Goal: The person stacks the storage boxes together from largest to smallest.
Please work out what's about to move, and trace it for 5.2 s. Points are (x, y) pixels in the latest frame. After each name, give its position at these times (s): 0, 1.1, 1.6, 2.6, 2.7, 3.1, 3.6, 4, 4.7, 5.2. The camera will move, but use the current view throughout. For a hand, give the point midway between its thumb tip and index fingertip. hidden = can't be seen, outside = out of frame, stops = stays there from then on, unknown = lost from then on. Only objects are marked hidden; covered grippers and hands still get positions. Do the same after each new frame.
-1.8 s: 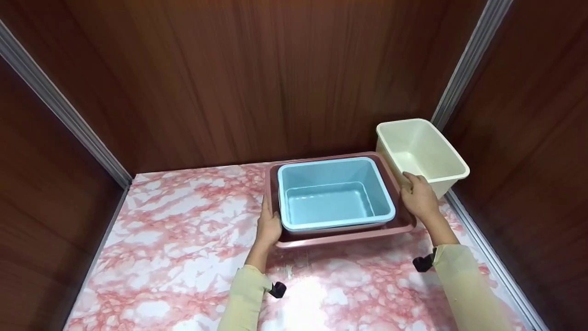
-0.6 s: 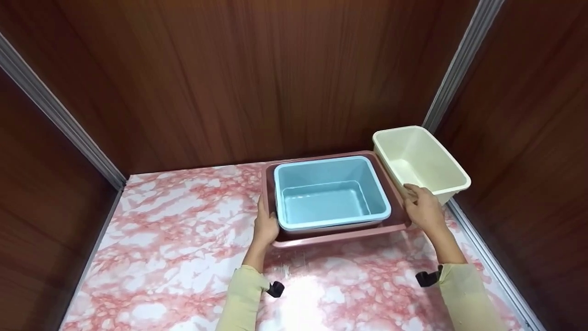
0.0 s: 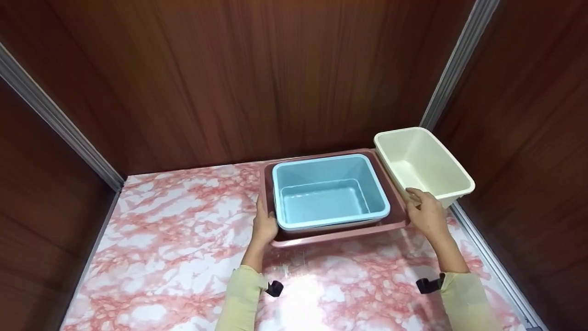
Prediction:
cream plastic storage box: (422, 165) (425, 169) (424, 169) (427, 173) (427, 174) (428, 176) (428, 178) stops
left hand: (271, 199) (269, 199) (270, 199) (270, 200) (270, 199) (270, 199) (268, 200) (258, 180) (369, 147) (399, 146)
right hand: (413, 192) (425, 192) (464, 189) (468, 195) (467, 195) (468, 197) (468, 200) (468, 202) stops

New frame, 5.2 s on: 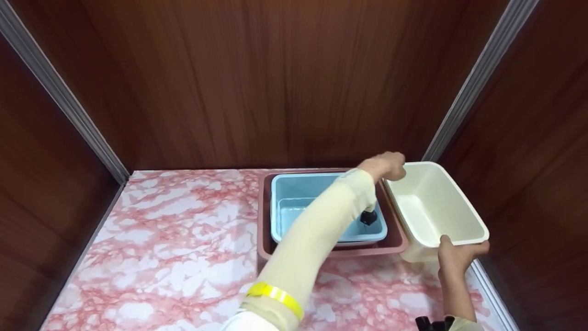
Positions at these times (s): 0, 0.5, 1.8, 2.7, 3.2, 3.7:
cream plastic storage box: (433, 207) (436, 206) (438, 203) (451, 180) (447, 166) (431, 150)
left hand: (404, 169) (414, 168) (404, 162) (402, 138) (389, 124) (367, 114)
right hand: (471, 236) (471, 235) (476, 234) (500, 212) (502, 196) (491, 175)

